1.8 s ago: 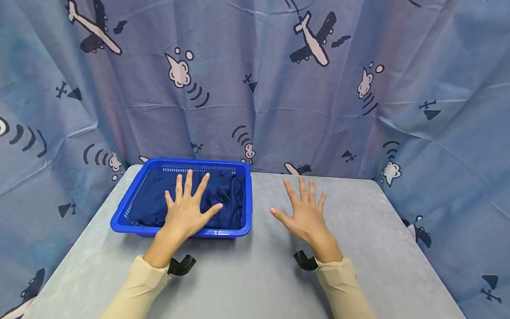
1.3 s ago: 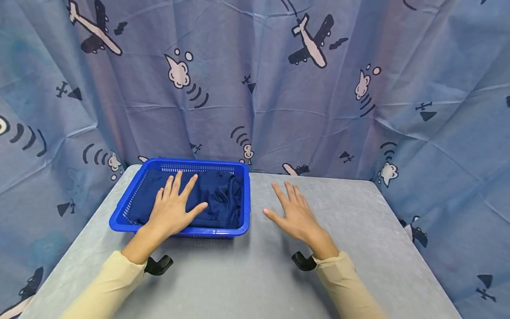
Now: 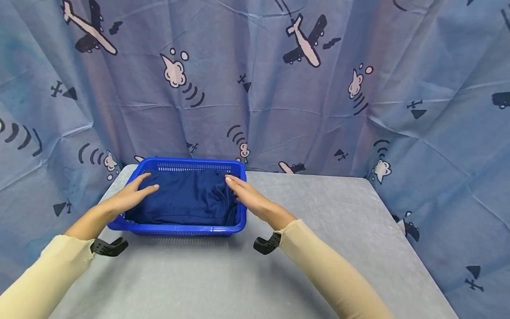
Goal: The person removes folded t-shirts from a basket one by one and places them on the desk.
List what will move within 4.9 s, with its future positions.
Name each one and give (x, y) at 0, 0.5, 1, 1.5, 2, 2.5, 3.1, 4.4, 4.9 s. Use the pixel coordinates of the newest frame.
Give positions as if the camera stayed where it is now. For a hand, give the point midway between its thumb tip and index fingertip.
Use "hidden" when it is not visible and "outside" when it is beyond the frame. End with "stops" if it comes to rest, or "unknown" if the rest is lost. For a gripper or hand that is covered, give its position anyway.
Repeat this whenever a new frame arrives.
left hand: (165, 179) (161, 176) (166, 179) (170, 177) (176, 178) (177, 184) (182, 183) (176, 170) (186, 180)
right hand: (235, 177) (232, 171) (234, 173) (230, 173) (231, 176) (209, 181) (206, 190) stops

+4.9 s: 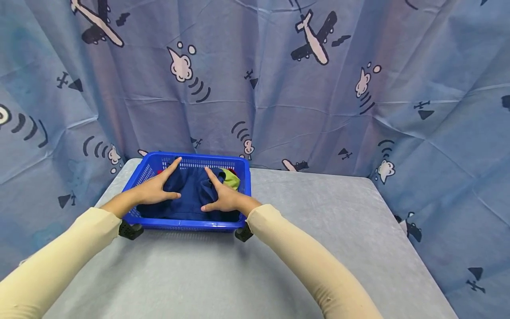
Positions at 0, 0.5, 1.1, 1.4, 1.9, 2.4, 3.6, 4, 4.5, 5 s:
navy blue folded t-shirt: (190, 194) (190, 194) (191, 190) (194, 184) (195, 178) (201, 172) (257, 176) (276, 176) (294, 174) (301, 180)
left hand: (191, 176) (186, 185) (178, 173) (177, 167) (176, 162) (179, 154) (231, 158) (253, 157) (273, 158) (278, 164)
right hand: (212, 186) (214, 188) (227, 178) (234, 170) (237, 167) (243, 161) (296, 164) (312, 166) (327, 166) (331, 172)

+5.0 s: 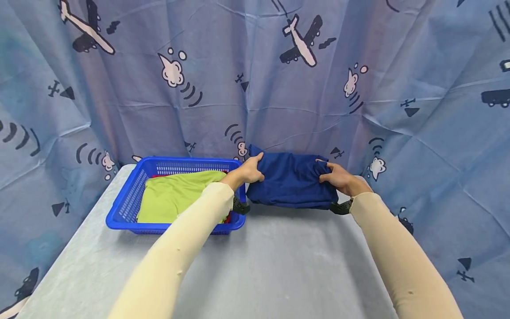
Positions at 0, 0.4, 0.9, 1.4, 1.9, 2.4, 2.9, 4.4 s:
navy blue folded t-shirt: (292, 179) (287, 182) (283, 191) stops
left hand: (271, 165) (269, 168) (267, 161) (265, 164) (250, 166) (212, 171) (175, 169) (163, 183)
right hand: (323, 171) (318, 173) (320, 166) (301, 164) (282, 163) (253, 172) (229, 180) (221, 186)

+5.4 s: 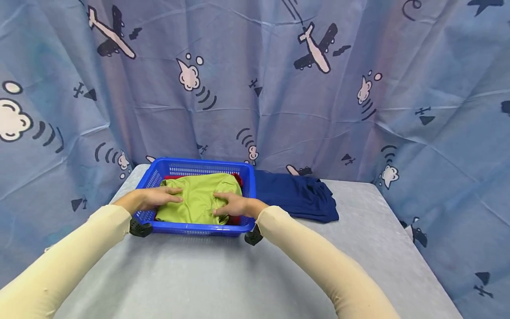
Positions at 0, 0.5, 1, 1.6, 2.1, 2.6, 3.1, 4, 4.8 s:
lime green folded t-shirt: (198, 198) (197, 199) (196, 198) (195, 192) (199, 185) (207, 178) (221, 176) (260, 182) (296, 186)
left hand: (192, 196) (187, 195) (184, 193) (180, 183) (184, 176) (190, 167) (201, 166) (235, 173) (272, 177)
right hand: (221, 203) (223, 202) (228, 199) (232, 187) (240, 179) (249, 172) (263, 169) (299, 174) (334, 180)

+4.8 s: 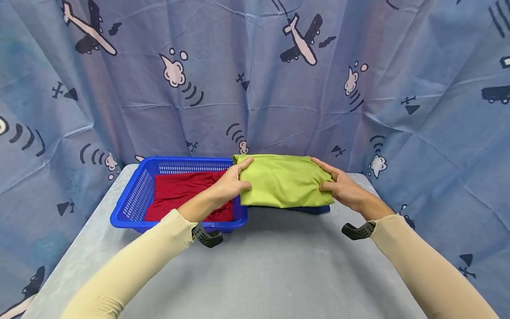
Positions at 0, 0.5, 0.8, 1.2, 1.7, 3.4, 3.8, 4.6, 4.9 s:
lime green folded t-shirt: (284, 181) (308, 183) (320, 186) (335, 189) (346, 191) (358, 197) (355, 202) (351, 201) (351, 201)
left hand: (261, 172) (284, 174) (296, 178) (312, 182) (325, 185) (345, 184) (337, 189) (336, 202) (327, 206)
right hand: (323, 173) (343, 176) (354, 178) (368, 181) (379, 183) (394, 184) (377, 182) (350, 168) (338, 172)

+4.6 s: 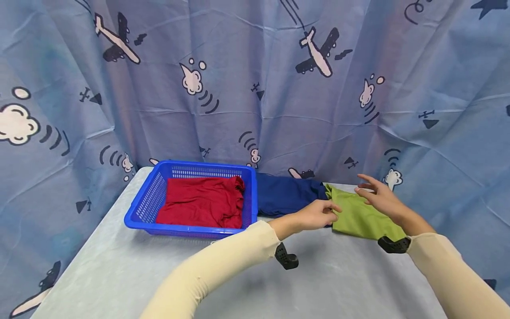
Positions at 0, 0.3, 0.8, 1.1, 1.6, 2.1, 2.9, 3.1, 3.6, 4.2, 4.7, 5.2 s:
left hand: (348, 214) (338, 219) (317, 215) (296, 212) (269, 211) (236, 195) (196, 188) (193, 193) (186, 195) (186, 194) (191, 200) (187, 199)
right hand: (363, 181) (351, 184) (335, 186) (321, 187) (301, 192) (280, 202) (241, 199) (234, 198) (232, 192) (234, 192) (226, 199) (232, 198)

